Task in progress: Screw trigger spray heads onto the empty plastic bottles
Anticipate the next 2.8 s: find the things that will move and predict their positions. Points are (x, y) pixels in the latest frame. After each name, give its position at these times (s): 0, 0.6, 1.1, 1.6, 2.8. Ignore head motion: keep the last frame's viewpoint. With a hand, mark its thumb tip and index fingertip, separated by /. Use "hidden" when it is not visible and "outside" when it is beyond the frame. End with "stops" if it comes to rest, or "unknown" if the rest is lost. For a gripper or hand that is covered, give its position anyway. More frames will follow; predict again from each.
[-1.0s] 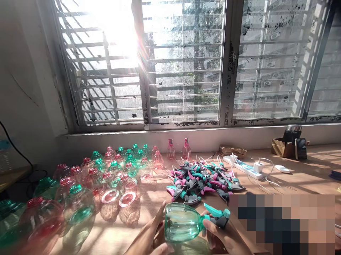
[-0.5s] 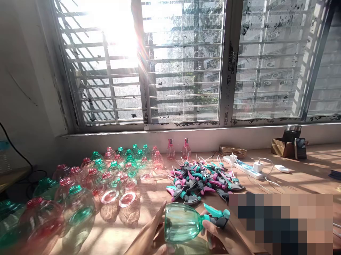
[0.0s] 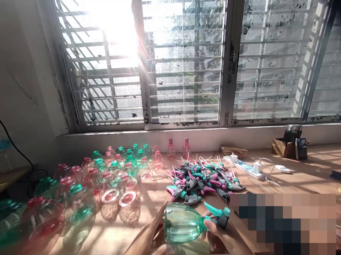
green translucent plastic bottle: (182, 223) (183, 224) (183, 223) (182, 224) (187, 232)
right hand: (205, 220)/(202, 226) (205, 218)/(201, 223) (206, 219)/(203, 233) (207, 215)/(205, 234) (212, 209)/(207, 222)

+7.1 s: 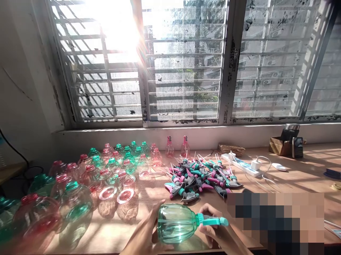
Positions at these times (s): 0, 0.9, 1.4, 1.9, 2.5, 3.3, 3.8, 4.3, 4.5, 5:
green translucent plastic bottle: (176, 223) (170, 156) hidden hidden (171, 153) stops
teal and grey trigger spray head: (212, 221) (171, 142) hidden hidden (171, 139) stops
pink translucent plastic bottle: (127, 204) (127, 204) (127, 204) (127, 204) (127, 204) (143, 198) (152, 205) (161, 212) (162, 212) (175, 211)
pink and grey trigger spray head: hidden hidden hidden hidden hidden hidden hidden (228, 194) (218, 202) (204, 222)
left hand: (167, 244)/(162, 200) (164, 229)/(160, 196) (165, 228)/(161, 197) (163, 230)/(160, 199) (162, 223)/(161, 199) (151, 197)/(142, 182) unknown
right hand: (198, 225)/(200, 224) (170, 146)/(172, 144) unknown

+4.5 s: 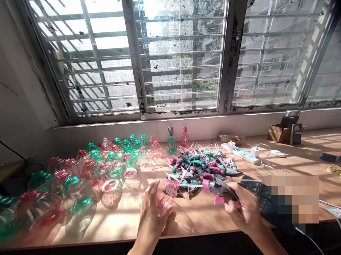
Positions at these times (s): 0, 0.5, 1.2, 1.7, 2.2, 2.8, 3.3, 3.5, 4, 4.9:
pink translucent plastic bottle: (165, 200) (177, 199) (177, 198) (179, 194) (179, 192) (180, 193) (179, 193) (178, 193) (179, 194) (180, 196)
pink and grey trigger spray head: (220, 189) (206, 209) (210, 212) (211, 209) stops
left hand: (165, 203)/(159, 182) (167, 207)/(174, 188) (169, 201)/(169, 187) (169, 203)/(168, 188) (167, 202)/(166, 189) (166, 203)/(167, 190) (168, 203)/(166, 188) (168, 204)/(168, 193) (169, 205)/(167, 190) (167, 207)/(166, 191)
right hand: (225, 195)/(222, 198) (195, 204)/(193, 193) (196, 202)/(198, 203) (198, 198)/(201, 201) (198, 200)/(201, 202) (199, 199)/(201, 199) (198, 201)/(200, 200) (196, 204)/(199, 201) stops

